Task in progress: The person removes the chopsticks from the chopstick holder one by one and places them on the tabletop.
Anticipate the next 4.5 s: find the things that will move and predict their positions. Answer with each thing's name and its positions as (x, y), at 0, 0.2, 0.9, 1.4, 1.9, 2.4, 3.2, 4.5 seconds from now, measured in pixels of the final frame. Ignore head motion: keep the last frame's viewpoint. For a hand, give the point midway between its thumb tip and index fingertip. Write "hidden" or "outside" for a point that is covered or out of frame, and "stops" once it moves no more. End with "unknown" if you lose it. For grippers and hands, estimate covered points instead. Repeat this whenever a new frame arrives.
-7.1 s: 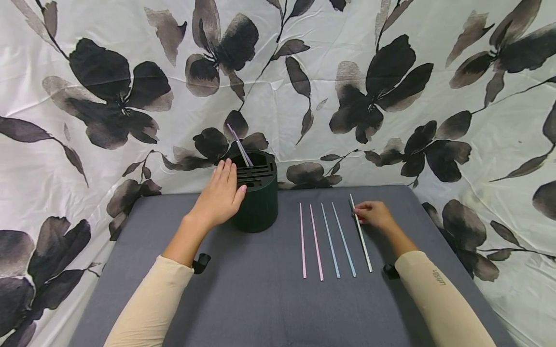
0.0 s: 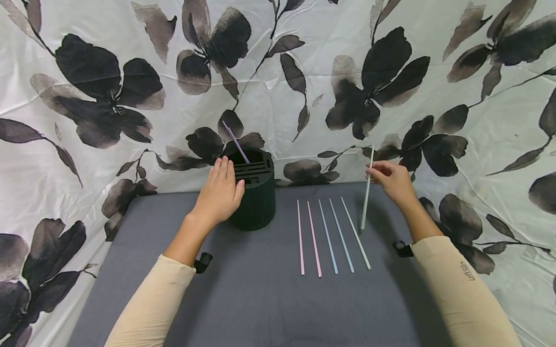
pale green chopstick: (367, 189) (371, 203) (371, 228) (367, 237) (365, 239) stops
right hand: (374, 169) (377, 180) (372, 204) (365, 213) (365, 216) (361, 205) (310, 173) (239, 153)

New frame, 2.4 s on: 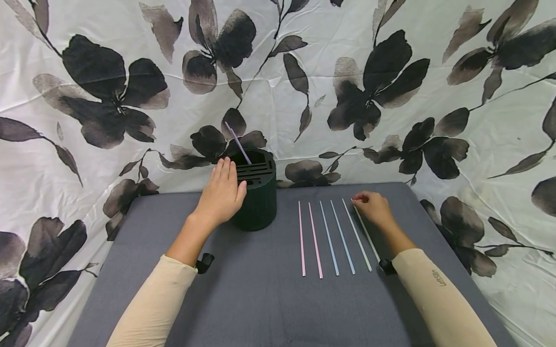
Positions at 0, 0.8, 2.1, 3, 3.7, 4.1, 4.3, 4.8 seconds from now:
purple chopstick: (238, 143) (238, 143) (237, 146) (243, 143) (253, 136) (264, 132) (274, 129) (306, 119)
right hand: (361, 201) (311, 169) (243, 150) (248, 145) (257, 130) (271, 121) (282, 116) (319, 105)

